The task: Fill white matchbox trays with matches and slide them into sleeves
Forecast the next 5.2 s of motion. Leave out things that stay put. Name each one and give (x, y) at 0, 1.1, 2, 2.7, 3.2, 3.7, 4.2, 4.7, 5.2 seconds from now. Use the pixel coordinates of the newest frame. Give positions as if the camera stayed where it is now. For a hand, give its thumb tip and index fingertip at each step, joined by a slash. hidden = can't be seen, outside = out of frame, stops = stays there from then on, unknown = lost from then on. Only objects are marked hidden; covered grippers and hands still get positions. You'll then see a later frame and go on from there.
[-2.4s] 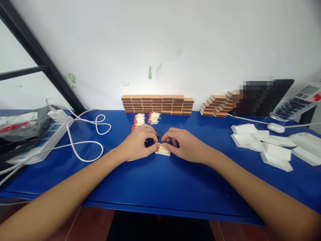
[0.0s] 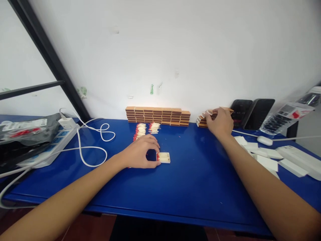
white tray filled with matches: (164, 158) (159, 143) (158, 142) (159, 139) (159, 140) hidden hidden hidden hidden
orange matchbox sleeve: (213, 112) (184, 132) (169, 141) (169, 137) (165, 139) (162, 139) (160, 147) (188, 115) (197, 116)
left hand: (160, 164)/(160, 158) (158, 149)/(155, 144) (156, 147)/(155, 141) (157, 144)/(156, 137) (160, 146)/(158, 137) (161, 150)/(159, 134) (162, 162)/(162, 137) unknown
right hand: (207, 115)/(211, 113) (180, 134)/(181, 130) (172, 146)/(171, 139) (170, 141)/(171, 133) (167, 145)/(168, 136) (164, 146)/(165, 136) (164, 153)/(159, 142) (189, 119)/(192, 114) (194, 118)/(198, 113)

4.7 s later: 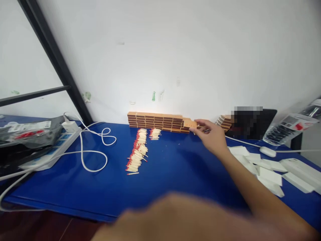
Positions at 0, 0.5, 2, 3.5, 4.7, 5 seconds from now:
orange matchbox sleeve: (190, 124) (197, 124) (196, 117) (188, 119) stops
white matchbox tray: hidden hidden hidden (185, 150) (169, 153) (158, 136)
right hand: (190, 127)/(194, 122) (196, 126)/(200, 121) (183, 119)/(193, 116) (178, 156)/(187, 154) (172, 150)/(174, 151) (172, 150)/(177, 157)

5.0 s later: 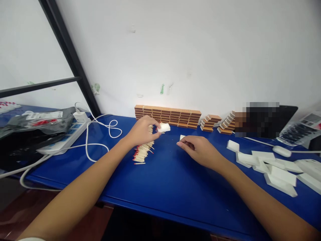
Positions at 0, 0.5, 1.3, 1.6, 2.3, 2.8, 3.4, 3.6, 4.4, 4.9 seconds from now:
white matchbox tray: (164, 128) (165, 131) (161, 128) (163, 132) (163, 132) (164, 135) (169, 139) (168, 140) (174, 151) (176, 153)
pinch of red-tipped matches: hidden (138, 163) (149, 165) (151, 165) (153, 164) (169, 139) (170, 141) hidden hidden hidden
left hand: (160, 133)/(161, 130) (160, 137)/(162, 131) (156, 133)/(160, 120) (157, 136)/(163, 123) (158, 136)/(164, 124) (159, 139)/(165, 125) (165, 144)/(168, 129) (163, 146)/(167, 133) (170, 156)/(174, 149) (171, 157)/(175, 150)
right hand: (178, 143)/(183, 149) (142, 164)/(141, 166) (152, 164)/(154, 167) (154, 163)/(157, 166) (156, 163)/(159, 164) (173, 138)/(174, 141) (173, 139)/(173, 141) (170, 139)/(172, 142) (160, 127)/(161, 127) (160, 125)/(159, 127)

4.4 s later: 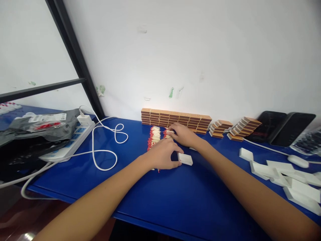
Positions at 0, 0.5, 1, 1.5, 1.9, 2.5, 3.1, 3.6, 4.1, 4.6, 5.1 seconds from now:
white matchbox tray: (185, 159) (187, 161) (189, 165) (187, 147) (174, 137) (180, 143) (184, 146) (182, 146) (175, 133) (178, 138) (182, 144)
small pile of red-tipped matches: (169, 135) (168, 135) (169, 137) (176, 146) stops
pinch of red-tipped matches: hidden hidden hidden hidden (177, 151) (190, 145) (184, 147) (183, 147) hidden hidden hidden
left hand: (181, 165)/(184, 157) (182, 166)/(185, 158) (184, 170)/(187, 163) (182, 153)/(186, 143) (171, 141)/(172, 133) (177, 149)/(180, 140) (178, 151)/(182, 143) (179, 150)/(182, 142) (172, 138)/(173, 131) (175, 143)/(177, 135) (177, 147)/(182, 140)
right hand: (168, 132)/(168, 132) (168, 130)/(166, 131) (164, 136)/(164, 134) (190, 142)/(188, 142) (179, 152)/(180, 152) (197, 145)/(197, 148) (190, 148)/(190, 150) (190, 147)/(189, 148) (183, 148)/(182, 150) (189, 151)/(191, 154) (191, 145)/(192, 148)

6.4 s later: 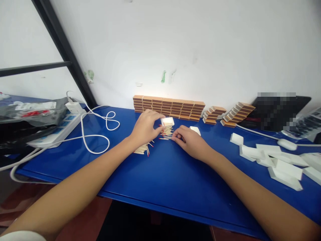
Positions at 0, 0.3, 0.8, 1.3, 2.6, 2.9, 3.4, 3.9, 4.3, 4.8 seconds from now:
white matchbox tray: (168, 122) (168, 122) (167, 123) (174, 130) (166, 120) (167, 120) (167, 122) (175, 131) (169, 123) (168, 120)
pinch of red-tipped matches: (169, 137) (168, 137) (168, 138) (174, 128) hidden hidden hidden hidden hidden hidden
pinch of red-tipped matches: hidden hidden hidden hidden (172, 139) (165, 141) (165, 143) (175, 128) hidden hidden
left hand: (164, 126)/(166, 119) (165, 127)/(166, 120) (164, 128)/(165, 120) (171, 136)/(173, 127) (163, 126)/(163, 117) (163, 126)/(165, 118) (164, 127)/(165, 120) (172, 136)/(174, 127) (165, 129)/(167, 121) (163, 126)/(165, 118)
right hand: (173, 137)/(174, 139) (172, 137)/(172, 138) (172, 137)/(173, 139) (178, 129)/(178, 130) (176, 138)/(178, 140) (169, 139)/(171, 142) (170, 141)/(171, 143) (179, 128)/(180, 130) (178, 131)/(177, 133) (171, 137)/(170, 137)

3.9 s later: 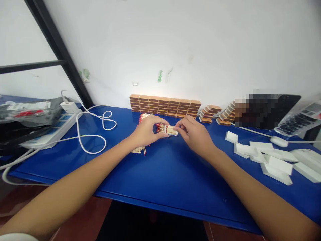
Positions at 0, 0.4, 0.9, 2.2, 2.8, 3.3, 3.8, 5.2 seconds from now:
white matchbox tray: (171, 131) (165, 123) (164, 120) (167, 129) (172, 132) (172, 132) (163, 120) (163, 124)
pinch of red-tipped matches: hidden hidden (165, 135) (175, 129) (173, 130) (172, 131) hidden hidden
left hand: (168, 136)/(170, 127) (162, 128)/(163, 120) (160, 125)/(162, 117) (165, 134)/(167, 125) (169, 137)/(171, 127) (169, 137)/(171, 127) (161, 124)/(160, 116) (161, 129)/(162, 121)
right hand: (176, 128)/(176, 129) (174, 130)/(174, 132) (168, 137)/(167, 137) (179, 128)/(180, 131) (178, 130)/(178, 131) (176, 130)/(176, 132) (175, 133)/(171, 134) (172, 132)/(173, 134)

